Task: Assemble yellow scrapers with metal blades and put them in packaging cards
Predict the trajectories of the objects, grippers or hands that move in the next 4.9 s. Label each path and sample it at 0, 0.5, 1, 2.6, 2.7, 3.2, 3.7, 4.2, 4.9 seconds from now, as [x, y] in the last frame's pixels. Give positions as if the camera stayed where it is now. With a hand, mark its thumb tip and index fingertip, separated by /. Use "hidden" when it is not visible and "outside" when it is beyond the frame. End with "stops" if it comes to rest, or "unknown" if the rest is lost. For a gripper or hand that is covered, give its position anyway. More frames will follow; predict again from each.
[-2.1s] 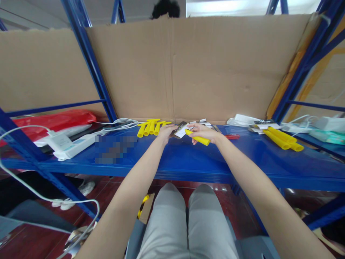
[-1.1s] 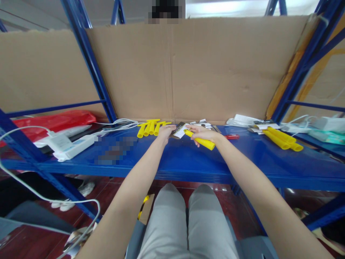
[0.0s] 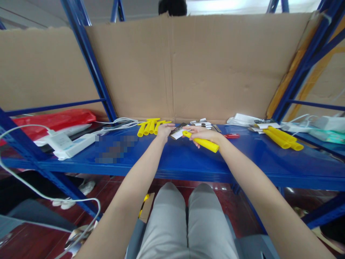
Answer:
yellow scraper with blade: [204, 142] [204, 138] [202, 138] [277, 122] [278, 123] [267, 136] [262, 139] hidden hidden
black and white packaging card: [178, 132] [185, 120] [185, 123] [258, 106] [261, 109] [255, 124] stops
left hand: [176, 128]/[175, 124] [176, 116]/[180, 124] [179, 125]/[180, 124] [181, 121]/[182, 123] [181, 121]/[182, 124] [184, 125]/[182, 125] [184, 126]/[182, 125] [183, 126]/[181, 125] [176, 128]/[178, 127]
right hand: [190, 140]/[180, 128] [192, 133]/[187, 117] [191, 135]/[187, 119] [261, 115]/[259, 113] [265, 117]/[262, 116] [257, 130]/[254, 129] [253, 131]/[252, 130] [254, 126]/[250, 127] [244, 120]/[246, 118]

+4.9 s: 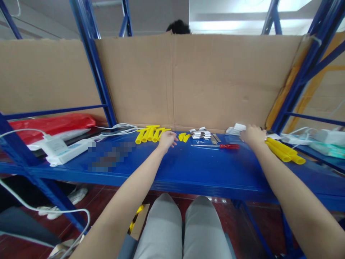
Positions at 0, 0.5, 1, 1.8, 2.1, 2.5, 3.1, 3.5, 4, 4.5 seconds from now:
yellow T-shaped scraper handle: [162, 132] [162, 132] [162, 132] [162, 132] [170, 135] [171, 138] [172, 125] [172, 124] [177, 132] [177, 138]
left hand: [176, 136]/[177, 135] [179, 141]/[182, 142] [154, 133]/[151, 133] [167, 136]/[162, 137] [168, 139]/[165, 138] [171, 139]/[169, 133] [169, 135]/[168, 122] [171, 131]/[168, 119] [172, 140]/[175, 126] [177, 139]/[180, 131]
right hand: [244, 130]/[245, 128] [217, 136]/[214, 136] [218, 138]/[214, 136] [217, 138]/[213, 136] [217, 138]/[214, 136] [217, 138]/[213, 136] [217, 138]/[213, 136] [218, 138]/[213, 137] [215, 143]/[215, 145] [225, 146]/[219, 146]

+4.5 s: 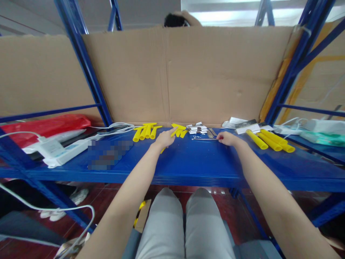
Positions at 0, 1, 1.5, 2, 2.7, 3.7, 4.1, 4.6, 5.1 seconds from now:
yellow T-shaped scraper handle: [172, 133] [178, 139] [178, 139] [178, 139] [177, 140] [180, 142] stops
metal scraper blade: [212, 132] [212, 132] [212, 132] [214, 132] [217, 133] [201, 132] [188, 135] [189, 137] [191, 135]
left hand: [174, 136]/[176, 128] [173, 142]/[182, 135] [174, 143]/[183, 136] [175, 143]/[183, 136] [175, 143]/[183, 136] [181, 145]/[186, 138] [180, 145]/[187, 139] [180, 144]/[187, 136] [181, 142]/[190, 135]
right hand: [221, 140]/[215, 140] [218, 136]/[213, 134] [215, 137]/[210, 135] unknown

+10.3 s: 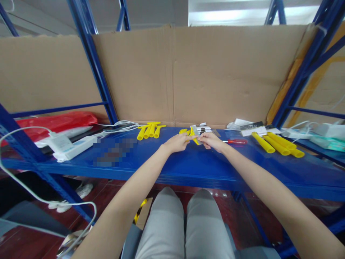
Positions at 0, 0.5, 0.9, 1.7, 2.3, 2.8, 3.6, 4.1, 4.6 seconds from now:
yellow T-shaped scraper handle: [187, 141] [187, 141] [187, 142] [190, 144] [189, 143] [188, 143] [180, 144] [180, 145] [180, 147]
metal scraper blade: [196, 134] [196, 134] [198, 136] [204, 144] [203, 144] [202, 141] [192, 141] [190, 142] [189, 146]
left hand: [188, 141]/[197, 136] [189, 140]/[197, 136] [189, 142]/[198, 137] [193, 146]/[202, 142] [193, 145]/[202, 142] [192, 144]/[200, 139] [184, 144]/[191, 140] [183, 146]/[190, 142] [181, 148]/[189, 147]
right hand: [194, 138]/[201, 140] [195, 138]/[200, 141] [196, 142]/[201, 143] [197, 133]/[203, 137] [199, 133]/[202, 137] [200, 132]/[202, 136] [210, 128]/[207, 128] [221, 131]/[220, 130] [202, 129]/[199, 130]

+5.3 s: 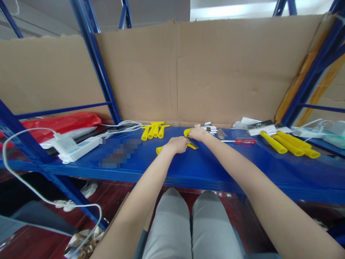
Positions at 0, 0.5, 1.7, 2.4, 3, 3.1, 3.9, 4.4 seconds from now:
small yellow clamp plate: hidden hidden [191, 133] [195, 132] [200, 128] [205, 126] [200, 139] [200, 142]
left hand: [186, 146]/[190, 144] [186, 146]/[189, 145] [186, 146]/[190, 145] [185, 146]/[192, 145] [187, 146]/[193, 145] stops
right hand: [191, 135]/[190, 138] [192, 135]/[193, 138] [192, 138]/[192, 136] [198, 134]/[197, 136] [204, 126]/[202, 128] [207, 123]/[206, 124] [196, 138]/[200, 137] [199, 139]/[198, 140]

